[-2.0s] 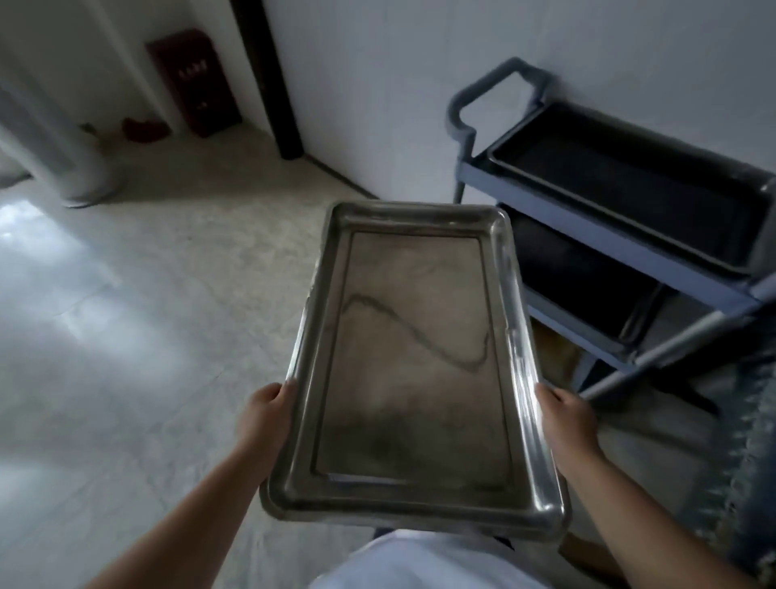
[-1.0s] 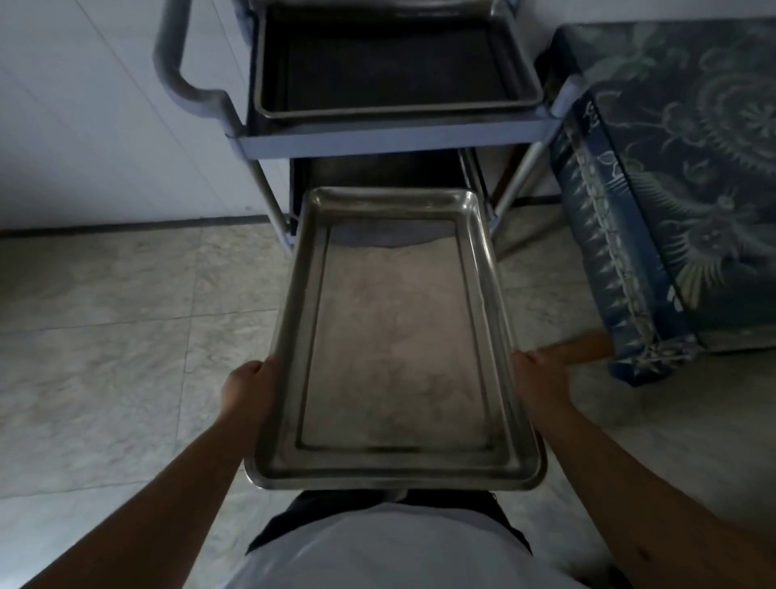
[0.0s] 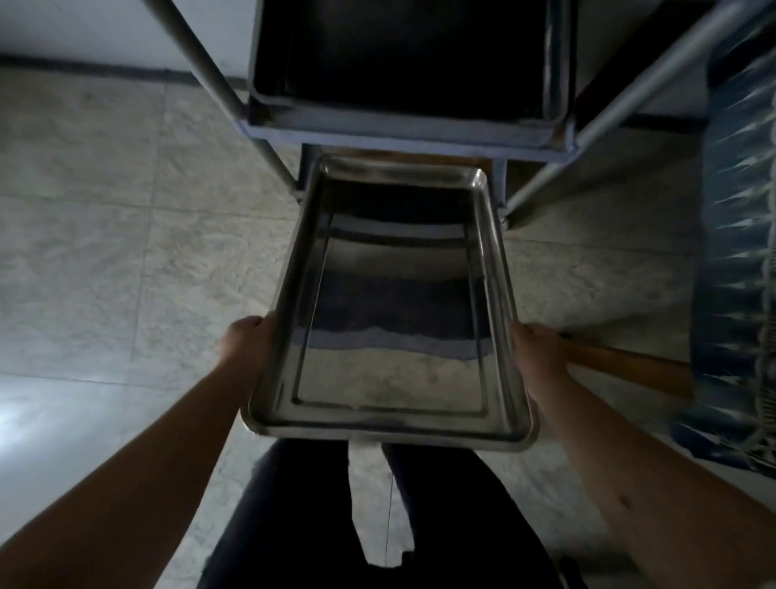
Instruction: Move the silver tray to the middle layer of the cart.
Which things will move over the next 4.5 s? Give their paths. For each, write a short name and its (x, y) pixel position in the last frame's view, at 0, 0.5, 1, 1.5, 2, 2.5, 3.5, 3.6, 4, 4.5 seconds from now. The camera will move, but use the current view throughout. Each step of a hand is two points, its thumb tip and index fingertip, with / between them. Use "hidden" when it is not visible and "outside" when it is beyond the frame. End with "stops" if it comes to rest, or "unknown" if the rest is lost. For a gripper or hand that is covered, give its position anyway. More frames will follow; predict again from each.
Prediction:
silver metal tray: (393, 295) (393, 211) (385, 202) (385, 193) (384, 197) (392, 202) (392, 181) (392, 177) (393, 165) (394, 153)
left hand: (272, 314)/(274, 343) (316, 235)/(317, 256) (324, 213)/(327, 230) (331, 209)/(338, 222) (338, 217)/(347, 223) (366, 233)/(378, 237) (369, 198)/(372, 201) (376, 198)/(377, 201) (389, 192)/(393, 197) (400, 189)/(403, 194)
right hand: (512, 322)/(513, 348) (478, 243)/(478, 261) (459, 215)/(456, 226) (458, 188)/(458, 193) (463, 250)/(452, 258) (471, 236)/(463, 236) (464, 234)/(463, 233) (473, 224)/(471, 226) (468, 214)/(465, 213) (478, 193)/(472, 199)

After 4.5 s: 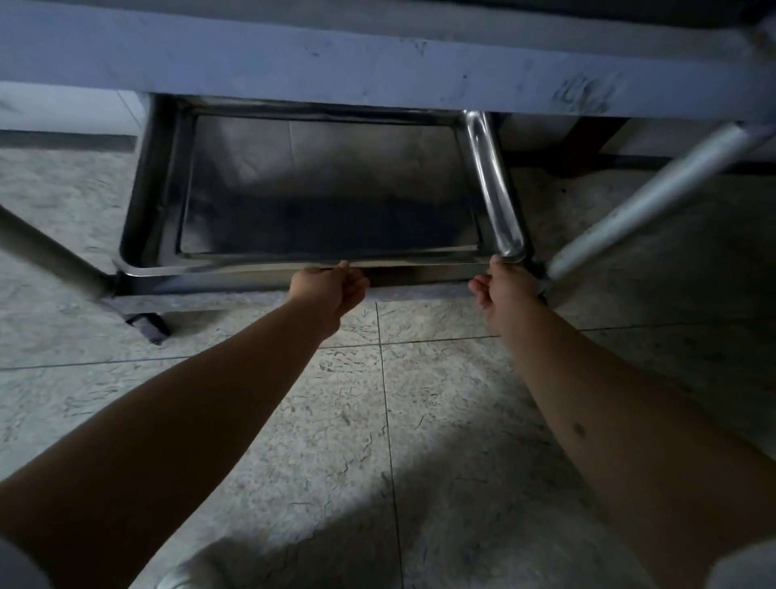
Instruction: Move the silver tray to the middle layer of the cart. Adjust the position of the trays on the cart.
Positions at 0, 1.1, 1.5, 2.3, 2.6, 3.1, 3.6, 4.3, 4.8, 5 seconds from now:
silver metal tray: (327, 185) (362, 184) stops
left hand: (349, 263)/(355, 273) (341, 371)/(301, 281) unknown
right hand: (493, 257)/(483, 269) (379, 369)/(415, 282) (523, 563)/(570, 210) unknown

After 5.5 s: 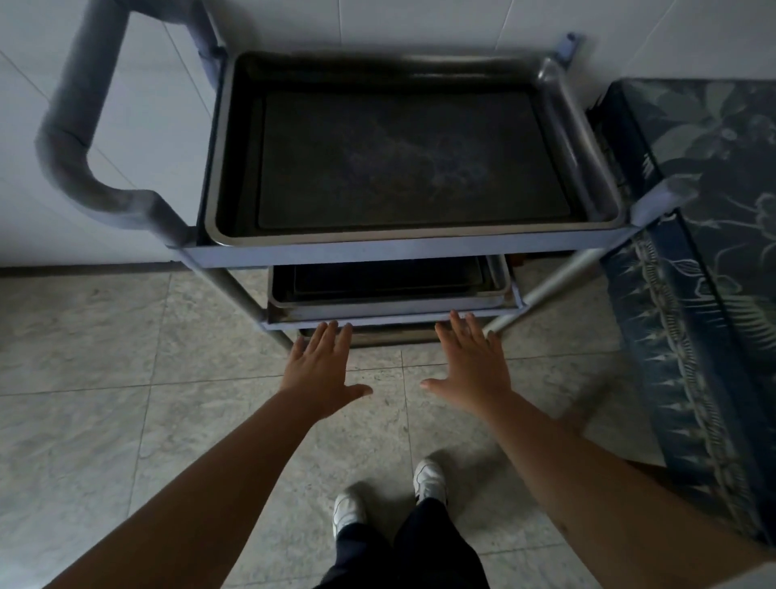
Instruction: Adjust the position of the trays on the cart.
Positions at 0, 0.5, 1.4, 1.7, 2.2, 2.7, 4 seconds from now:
silver metal tray: (394, 326) (394, 326) (394, 326) (394, 326) (394, 326) (394, 326) (376, 307)
left hand: (373, 383)/(345, 316) (370, 369)/(350, 314) (370, 321)/(355, 297) (371, 324)/(354, 315) (369, 324)/(352, 320) (361, 356)/(365, 330) (361, 348)/(353, 347)
right hand: (421, 378)/(442, 317) (410, 351)/(420, 304) (415, 323)/(425, 298) (416, 323)/(427, 309) (421, 325)/(429, 316) (412, 339)/(413, 314) (402, 344)/(407, 340)

